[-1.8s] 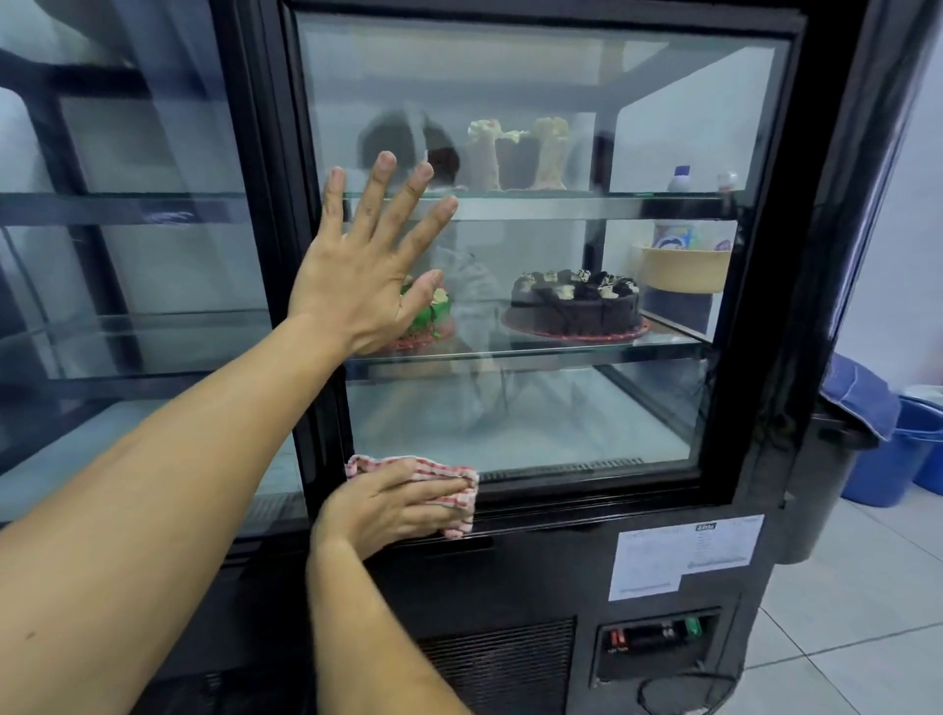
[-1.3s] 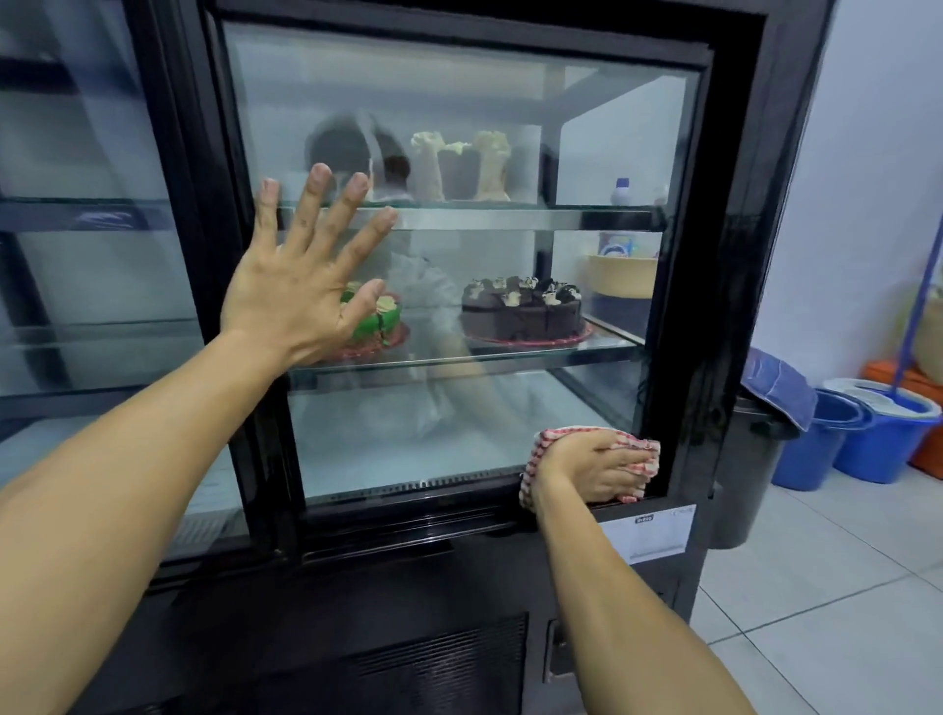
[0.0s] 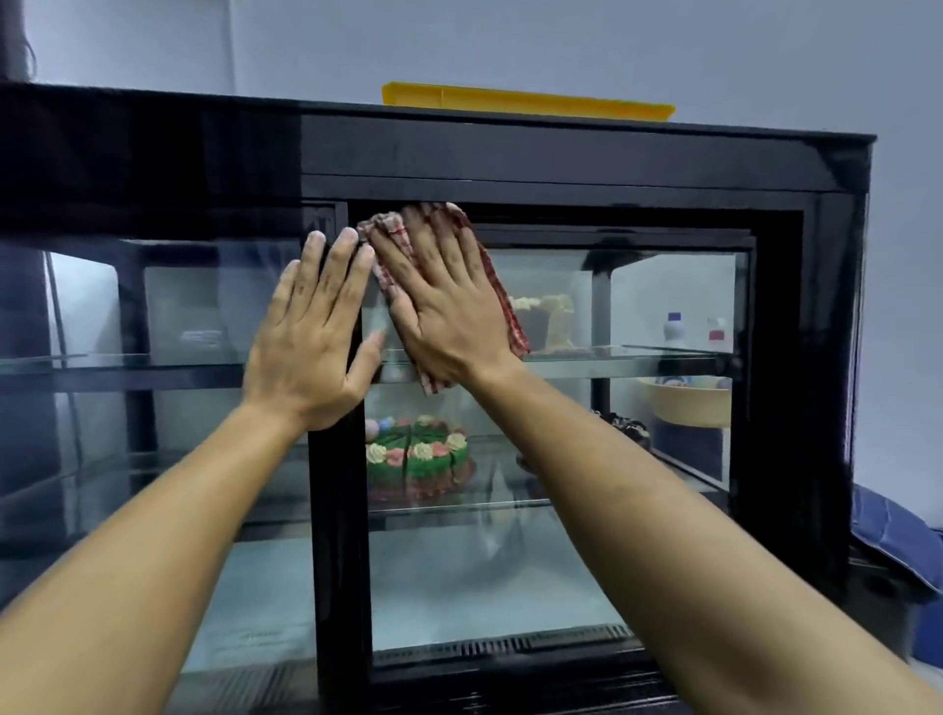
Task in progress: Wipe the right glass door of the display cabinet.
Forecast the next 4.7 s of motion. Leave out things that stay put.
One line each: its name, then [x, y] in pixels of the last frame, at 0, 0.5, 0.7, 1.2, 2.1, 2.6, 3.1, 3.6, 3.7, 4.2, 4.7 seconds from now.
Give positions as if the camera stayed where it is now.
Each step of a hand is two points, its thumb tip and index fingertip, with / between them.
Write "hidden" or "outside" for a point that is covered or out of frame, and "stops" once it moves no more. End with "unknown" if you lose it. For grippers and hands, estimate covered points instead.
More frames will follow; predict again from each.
red and white checkered cloth: [439, 292] [604, 296] [488, 328] [413, 220] [574, 202] [635, 195] [629, 196] [611, 196] [626, 198] [616, 201] [655, 210]
left hand: [375, 326]/[353, 246] [360, 323]/[317, 242] [334, 300]/[322, 230] [298, 250]/[268, 172] [370, 197]/[326, 114] [424, 193]/[395, 112] [422, 199]/[399, 117] [502, 193]/[477, 115] [499, 184]/[479, 112] [506, 187]/[493, 119] [507, 187]/[495, 123]
right hand: [397, 281]/[390, 227] [579, 278]/[616, 235] [442, 310]/[470, 254] [371, 197]/[389, 134] [535, 177]/[556, 115] [596, 167]/[623, 110] [588, 173]/[610, 110] [563, 171]/[591, 107] [580, 183]/[597, 117] [571, 176]/[598, 115] [612, 190]/[627, 131]

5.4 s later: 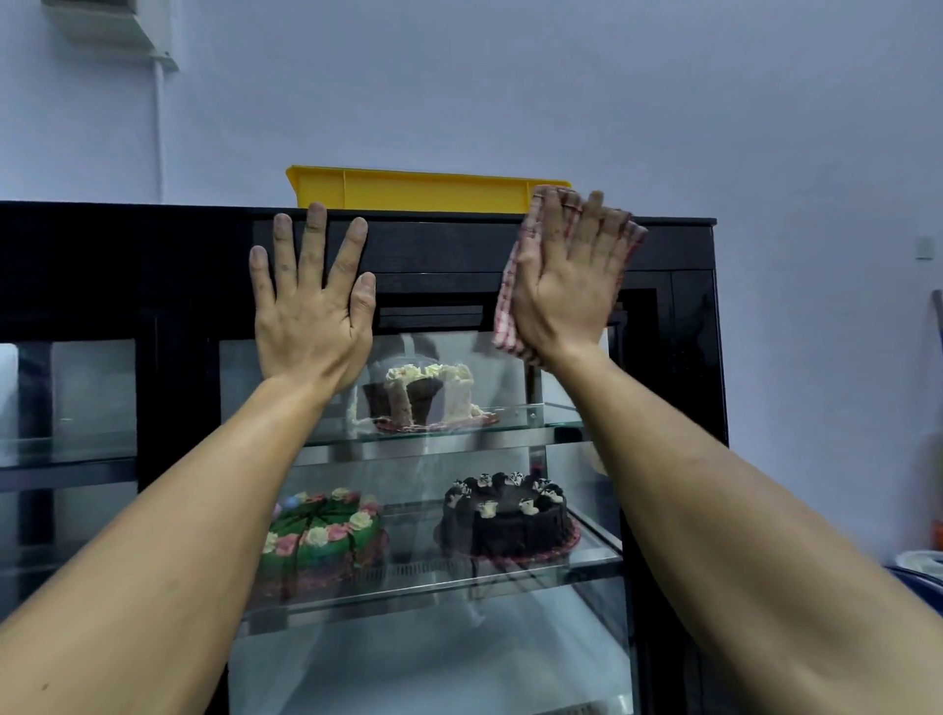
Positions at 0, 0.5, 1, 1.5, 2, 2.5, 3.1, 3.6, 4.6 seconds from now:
red and white checkered cloth: [563, 273] [604, 276] [605, 282] [644, 302] [672, 306] [672, 383] [681, 478] [676, 372] outside
left hand: [361, 279]/[348, 220] [360, 281]/[344, 221] [413, 270]/[404, 211] [444, 279]/[426, 219] [444, 278]/[426, 216] [452, 287]/[430, 225] [507, 403]/[499, 342] stops
right hand: [535, 239]/[562, 195] [579, 240]/[606, 196] [586, 247]/[620, 208] [622, 267]/[660, 232] [663, 272]/[703, 242] [679, 346]/[718, 319] [686, 448]/[720, 412] [675, 347]/[706, 312] [693, 689]/[758, 666]

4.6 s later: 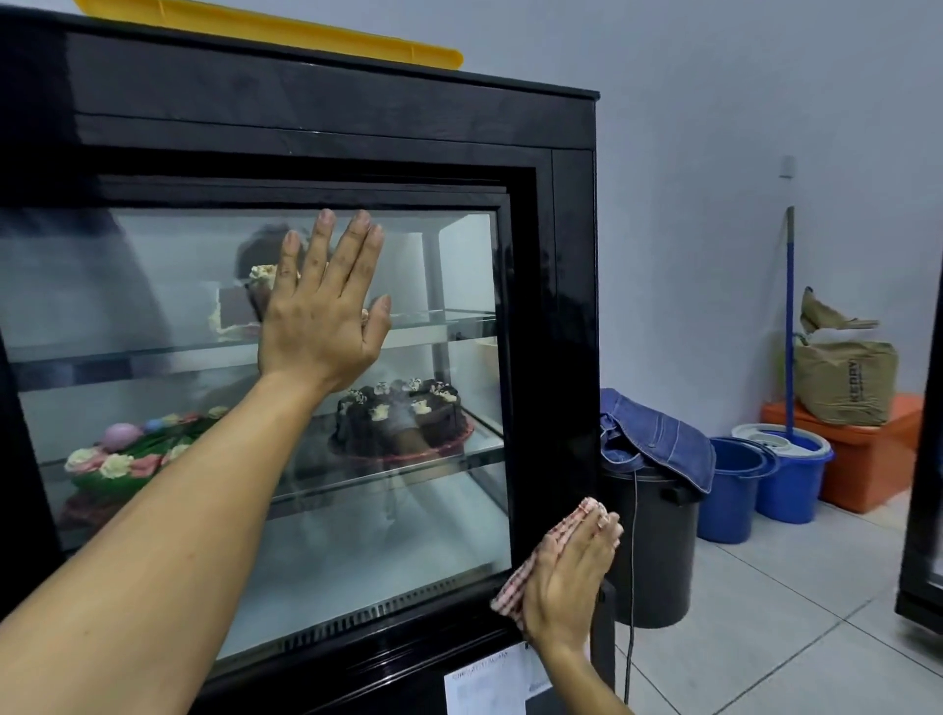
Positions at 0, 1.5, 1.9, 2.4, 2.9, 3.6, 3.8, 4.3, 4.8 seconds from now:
red and white checkered cloth: [554, 560] [560, 522] [553, 275] [558, 177] [553, 228] [558, 563] [555, 436] [556, 327] [552, 404]
right hand: [558, 539]/[609, 514] [587, 501]/[615, 496] [567, 241]/[614, 225] [545, 140]/[576, 97] [543, 201]/[573, 161] [555, 544]/[601, 514] [550, 413]/[582, 379] [545, 305]/[573, 266] [556, 378]/[587, 343]

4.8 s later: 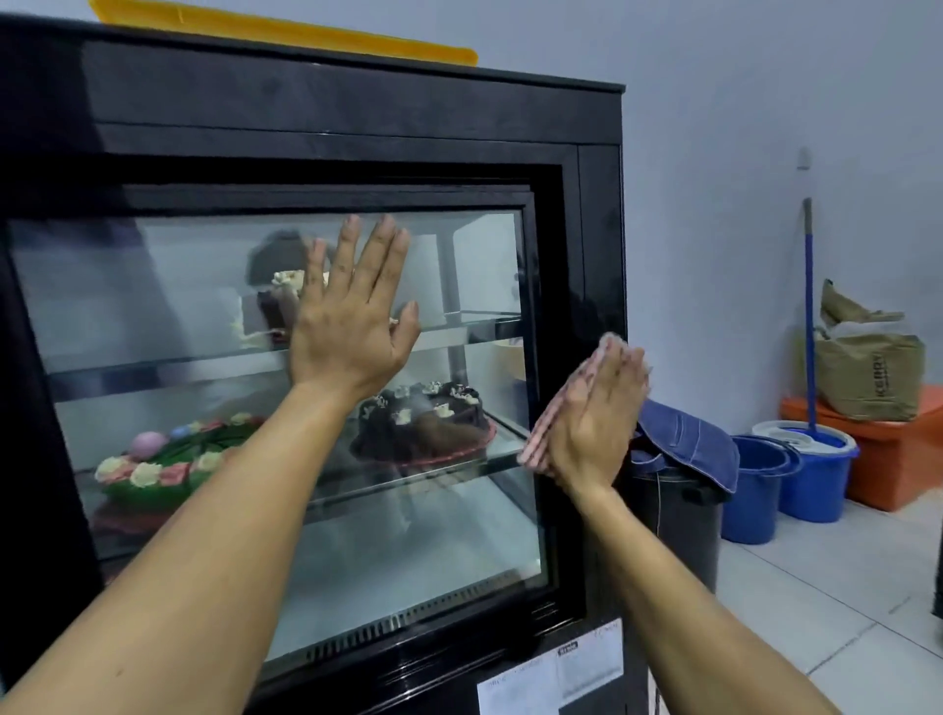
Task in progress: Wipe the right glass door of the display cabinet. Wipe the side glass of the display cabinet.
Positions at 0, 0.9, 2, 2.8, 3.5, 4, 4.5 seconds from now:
red and white checkered cloth: [582, 405] [503, 260] [429, 151] [420, 38] [418, 9] [421, 104] [417, 117]
left hand: [407, 298]/[393, 226] [393, 294]/[362, 220] [345, 74]/[341, 112] [397, 39]/[400, 68] outside/[393, 11] [369, 98]/[384, 112] [340, 121]/[350, 146]
right hand: [586, 379]/[616, 343] [486, 235]/[516, 186] [391, 106]/[407, 134] [434, 47]/[422, 56] [465, 10]/[460, 15] [389, 75]/[368, 85] [418, 98]/[385, 127]

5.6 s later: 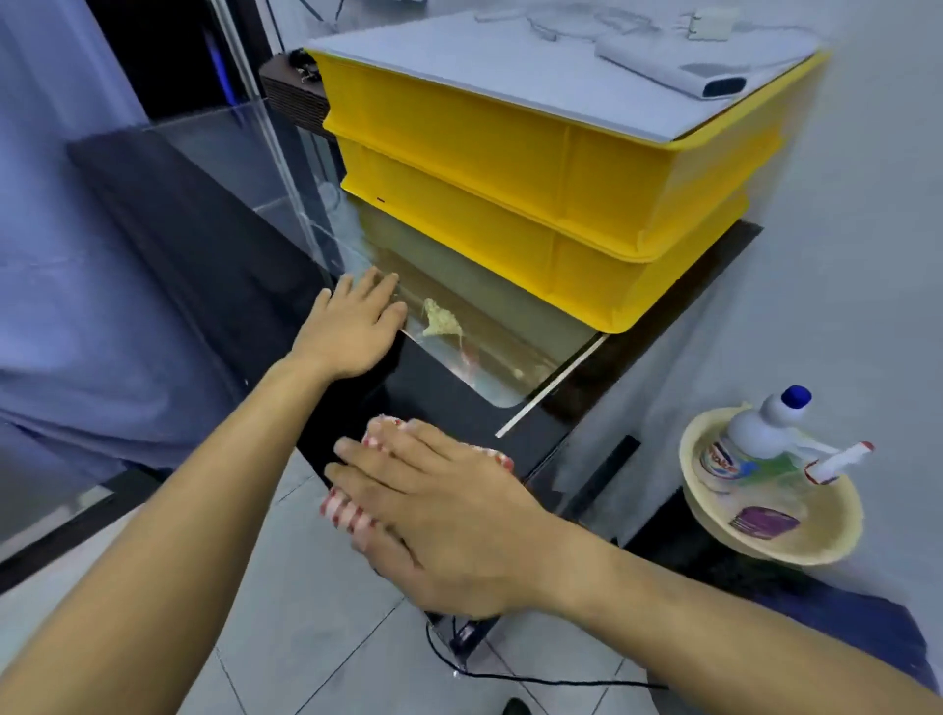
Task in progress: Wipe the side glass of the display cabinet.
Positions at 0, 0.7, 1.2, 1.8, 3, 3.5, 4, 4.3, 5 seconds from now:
red and white checkered cloth: [413, 475] [543, 378] [540, 385] [559, 405] [528, 489] [519, 529] [468, 582] [491, 561] [479, 562]
left hand: [396, 301]/[391, 270] [450, 424]/[407, 378] [455, 443]/[411, 401] [468, 443]/[403, 409] [483, 572]/[463, 575] [475, 577]/[452, 580] stops
right hand: [369, 526]/[351, 463] [519, 384]/[514, 343] [530, 401]/[514, 371] [545, 417]/[525, 377] [516, 509]/[532, 473] [502, 563]/[515, 515] [454, 620]/[420, 613] [476, 596]/[468, 564] [459, 592]/[431, 605]

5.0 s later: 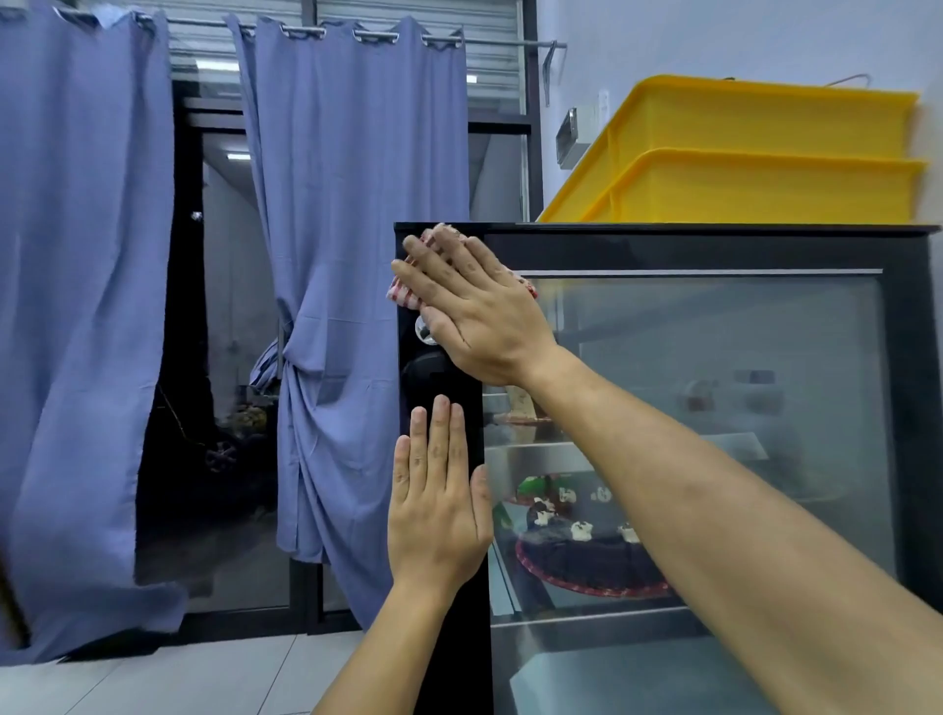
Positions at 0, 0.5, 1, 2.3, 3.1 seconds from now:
red and white checkered cloth: [454, 280] [460, 278] [464, 340] [525, 283] [609, 295]
left hand: [471, 466]/[443, 411] [472, 466]/[443, 411] [470, 473]/[444, 415] [477, 335]/[451, 271] [467, 290]/[449, 232]
right hand: [429, 302]/[403, 255] [436, 301]/[413, 256] [452, 367]/[404, 340] [498, 290]/[500, 237] [577, 305]/[583, 249]

